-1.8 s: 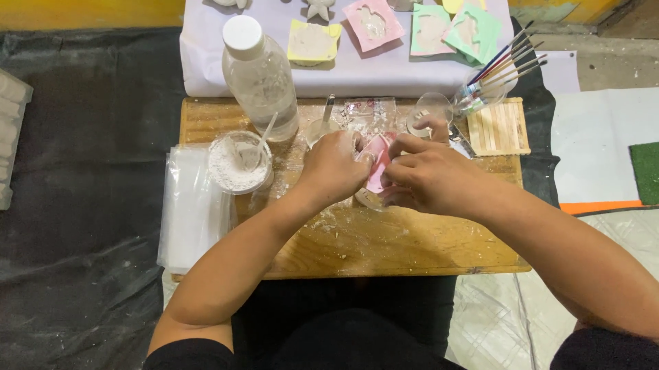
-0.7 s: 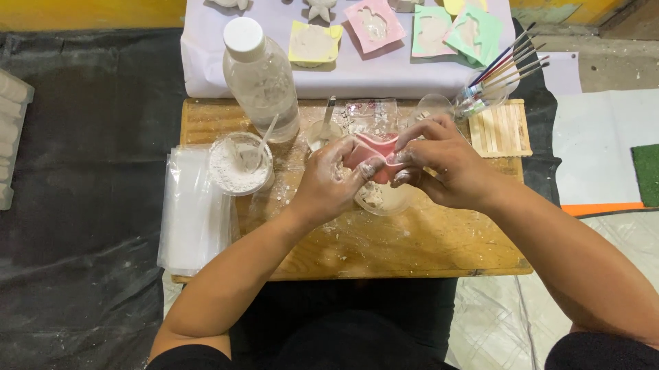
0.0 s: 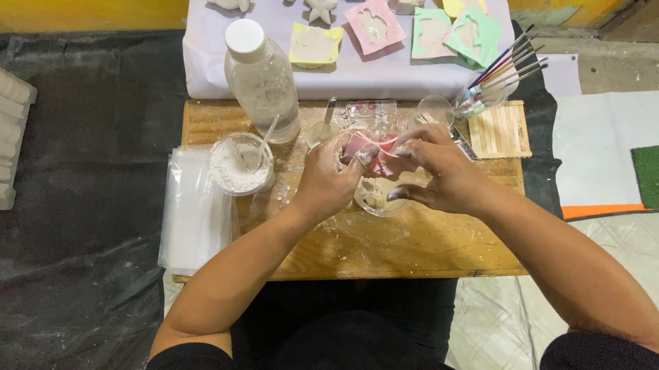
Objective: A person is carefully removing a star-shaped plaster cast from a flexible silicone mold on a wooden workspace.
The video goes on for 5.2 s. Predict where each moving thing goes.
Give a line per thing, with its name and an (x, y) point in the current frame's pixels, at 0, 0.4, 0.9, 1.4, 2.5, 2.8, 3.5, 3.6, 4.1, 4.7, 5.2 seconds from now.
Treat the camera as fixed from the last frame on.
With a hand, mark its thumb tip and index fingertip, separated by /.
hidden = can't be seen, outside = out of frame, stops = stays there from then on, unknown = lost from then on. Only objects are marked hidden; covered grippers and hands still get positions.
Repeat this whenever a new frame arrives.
pink silicone star mold: (378, 157) (387, 149) (388, 146) (388, 143) (390, 153) (390, 153) (394, 154) (394, 153) (398, 155) stops
left hand: (381, 145)/(370, 162) (376, 136)/(370, 158) (357, 124)/(369, 151) (356, 118)/(360, 148) (360, 126)/(370, 147) (363, 127)/(372, 150) (375, 138)/(380, 160) (375, 139)/(380, 161) (381, 142)/(385, 162) (387, 145)/(384, 169) (387, 155)/(379, 180)
right hand: (390, 191)/(396, 166) (407, 155)/(403, 145) (417, 152)/(410, 140) (397, 176)/(397, 135) (393, 182)/(395, 162) (386, 190)/(399, 158) (404, 149)/(405, 156) (401, 154)/(406, 157) (389, 184)/(404, 166) (391, 171)/(406, 156) (382, 179)/(406, 138)

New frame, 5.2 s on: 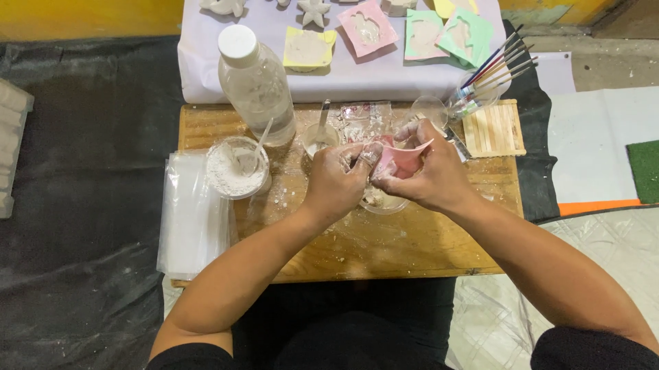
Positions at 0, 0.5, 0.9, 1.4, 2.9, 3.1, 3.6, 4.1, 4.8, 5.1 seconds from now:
pink silicone star mold: (393, 160) (392, 158) (392, 160) (360, 131) (366, 138) (366, 135) (365, 137) (368, 139) (352, 138) (348, 140)
left hand: (380, 156)/(373, 180) (380, 145)/(373, 178) (375, 140)/(372, 172) (341, 110)/(348, 132) (357, 140)/(363, 159) (351, 150)/(355, 157) (353, 152)/(356, 161) (376, 154)/(377, 159) (338, 138)/(349, 152) (317, 138)/(331, 137)
right hand: (376, 180)/(399, 138) (394, 178)/(395, 146) (392, 200)/(392, 153) (392, 179)/(420, 165) (373, 164)/(386, 141) (379, 156)/(382, 143) (380, 158)/(387, 144) (383, 152)/(387, 150) (391, 173)/(410, 167) (389, 175)/(385, 180)

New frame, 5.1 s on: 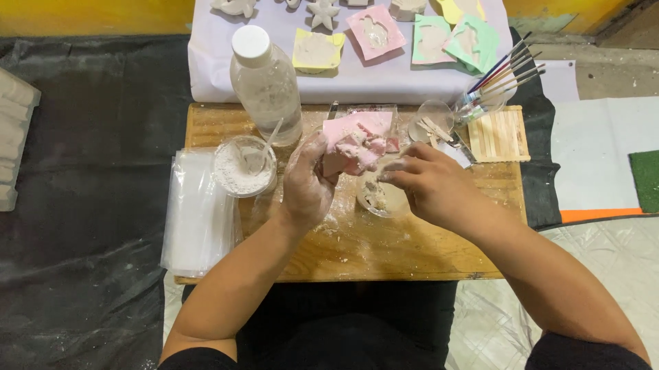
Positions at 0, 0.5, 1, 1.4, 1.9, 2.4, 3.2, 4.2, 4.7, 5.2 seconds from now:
pink silicone star mold: (357, 143) (361, 144) (371, 150) (377, 155) (376, 148) (374, 164) (372, 160) (363, 156) (359, 153) (361, 143)
left hand: (326, 141)/(341, 140) (339, 150)/(341, 153) (347, 148)/(352, 154) (349, 156)/(355, 154) (354, 153)/(359, 152) (359, 157)/(366, 160) (364, 162)/(363, 167) (334, 158)/(362, 150) (334, 146)/(361, 137) (343, 144)/(367, 128)
right hand: (395, 178)/(392, 183) (384, 191)/(388, 190) (398, 147)/(395, 153) (404, 136)/(391, 143) (382, 171)/(406, 132) (402, 154)/(405, 152) (389, 166)/(387, 165) (411, 149)/(413, 144) (390, 155)/(392, 150) (382, 165)/(381, 156)

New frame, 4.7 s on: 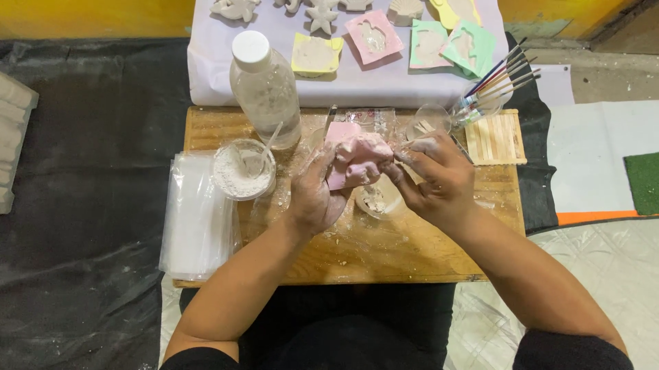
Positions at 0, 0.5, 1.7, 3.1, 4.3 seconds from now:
pink silicone star mold: (358, 157) (360, 147) (360, 150) (357, 152) (350, 146)
left hand: (334, 150)/(360, 141) (342, 148)/(366, 133) (353, 155)/(365, 143) (357, 173)/(354, 173) (331, 149)/(350, 134)
right hand: (389, 160)/(391, 155) (381, 169)/(381, 160) (385, 176)/(384, 178) (382, 161)/(384, 158) (382, 167)/(385, 163)

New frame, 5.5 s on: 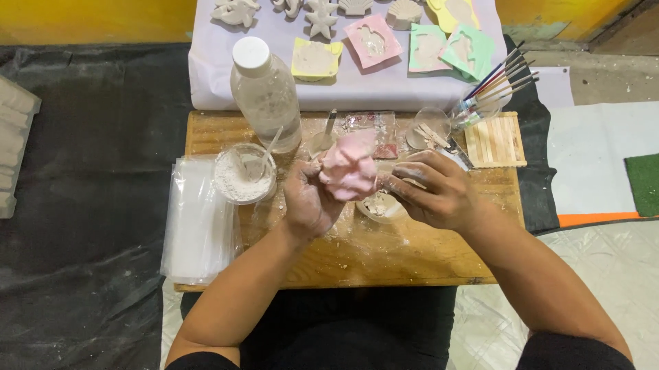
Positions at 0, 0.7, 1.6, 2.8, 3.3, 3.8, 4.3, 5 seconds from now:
left hand: (321, 168)/(357, 145) (321, 166)/(348, 155) (317, 165)/(348, 136) (316, 168)/(338, 152) (331, 179)/(343, 162) (327, 178)/(339, 163) (341, 181)/(345, 163) (330, 172)/(339, 158)
right hand: (387, 185)/(386, 184) (388, 175)/(388, 176) (378, 185)/(379, 181) (381, 188)/(376, 189) (392, 175)/(399, 172) (393, 166)/(401, 164) (396, 170)/(401, 173) (398, 185)/(399, 184)

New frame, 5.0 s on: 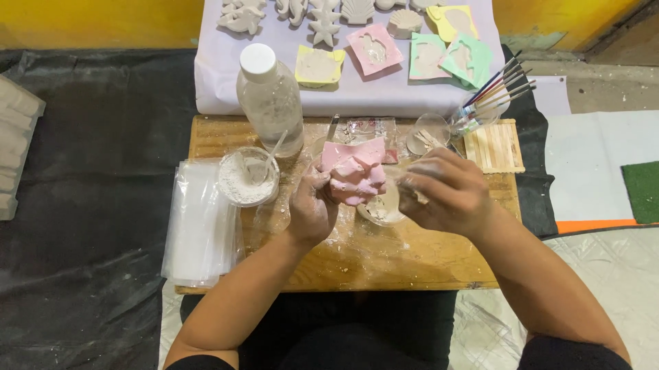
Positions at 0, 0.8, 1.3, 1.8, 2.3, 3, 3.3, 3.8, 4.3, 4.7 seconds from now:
pink silicone star mold: (354, 172) (374, 179) (372, 173) (366, 178) (371, 175) (383, 168) (381, 174) (389, 155) stops
left hand: (332, 175)/(341, 160) (361, 196)/(369, 167) (360, 180)/(344, 176) (356, 181)/(346, 166) (373, 193)/(370, 180) (358, 170)/(365, 186) (354, 159)/(354, 185) (374, 151)/(361, 160) (360, 160)/(344, 144) (354, 163)/(354, 157)
right hand: (398, 187)/(399, 186) (431, 150)/(420, 138) (396, 179)/(417, 143) (389, 179)/(419, 147) (383, 177)/(413, 140) (401, 156)/(417, 127) (397, 167)/(429, 127) (403, 196)/(427, 157) (419, 188)/(425, 157) (386, 211)/(381, 184)

